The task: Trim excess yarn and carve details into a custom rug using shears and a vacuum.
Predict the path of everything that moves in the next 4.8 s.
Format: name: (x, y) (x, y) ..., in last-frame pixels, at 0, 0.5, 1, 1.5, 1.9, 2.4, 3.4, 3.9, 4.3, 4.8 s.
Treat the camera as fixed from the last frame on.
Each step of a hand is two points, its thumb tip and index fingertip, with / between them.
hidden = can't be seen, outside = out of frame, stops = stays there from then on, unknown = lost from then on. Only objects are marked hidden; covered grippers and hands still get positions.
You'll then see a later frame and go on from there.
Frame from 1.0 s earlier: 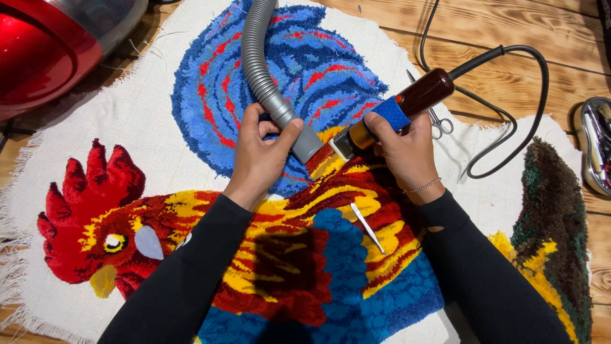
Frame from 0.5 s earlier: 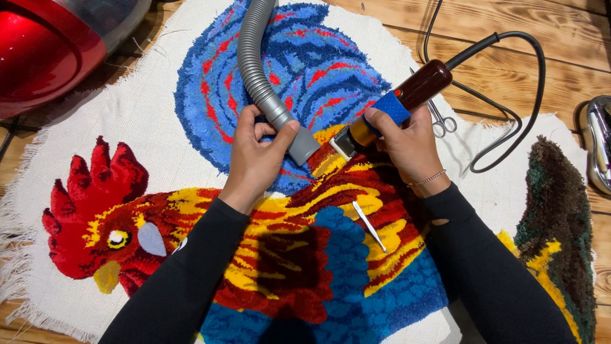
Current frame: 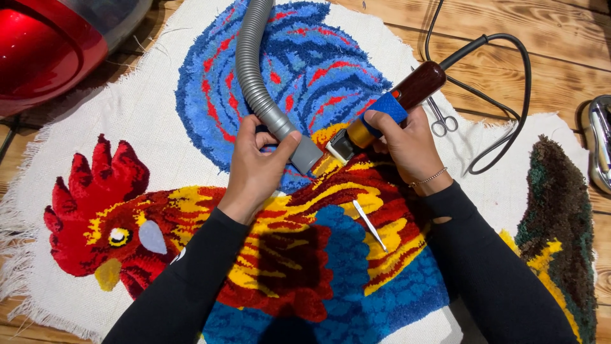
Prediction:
gray ribbed vacuum hose: (250, 82) (236, 88) (238, 90) (233, 92) (249, 91) (235, 90) (228, 94) (224, 98) (241, 93) (232, 93)
maroon electric clipper with blue tape: (390, 109) (384, 110) (389, 111) (384, 116) (408, 109) (390, 117) (393, 123) (386, 128) (400, 120) (398, 118)
left hand: (296, 135)/(281, 123) (288, 137)/(271, 127) (290, 140)/(275, 127) (286, 142)/(270, 128) (304, 145)/(284, 131) (291, 142)/(272, 127) (285, 144)/(265, 130) (283, 148)/(260, 127) (300, 145)/(278, 131) (289, 144)/(269, 130)
right hand: (370, 114)/(378, 108) (368, 118)/(374, 111) (373, 119)/(380, 108) (367, 125)/(372, 119) (390, 112)/(401, 109) (372, 124)/(381, 116) (374, 126)/(384, 122) (363, 129)/(372, 123) (379, 117)/(390, 118) (374, 116)/(392, 113)

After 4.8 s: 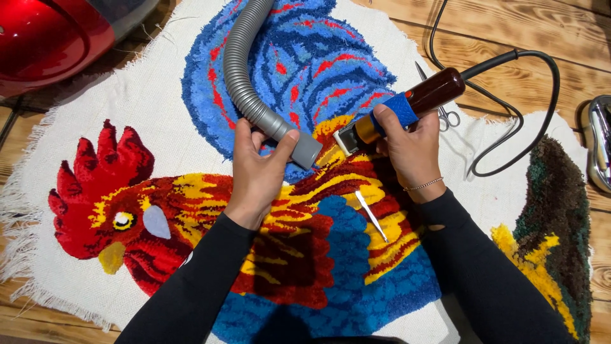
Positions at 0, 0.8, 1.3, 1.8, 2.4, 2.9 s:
maroon electric clipper with blue tape: (401, 110) (392, 113) (388, 116) (405, 112) (390, 117) (391, 114)
right hand: (378, 107)/(395, 106) (370, 112)/(386, 104) (366, 116)/(383, 106) (385, 108)/(393, 109) (372, 120)/(382, 111) (372, 120)/(381, 111)

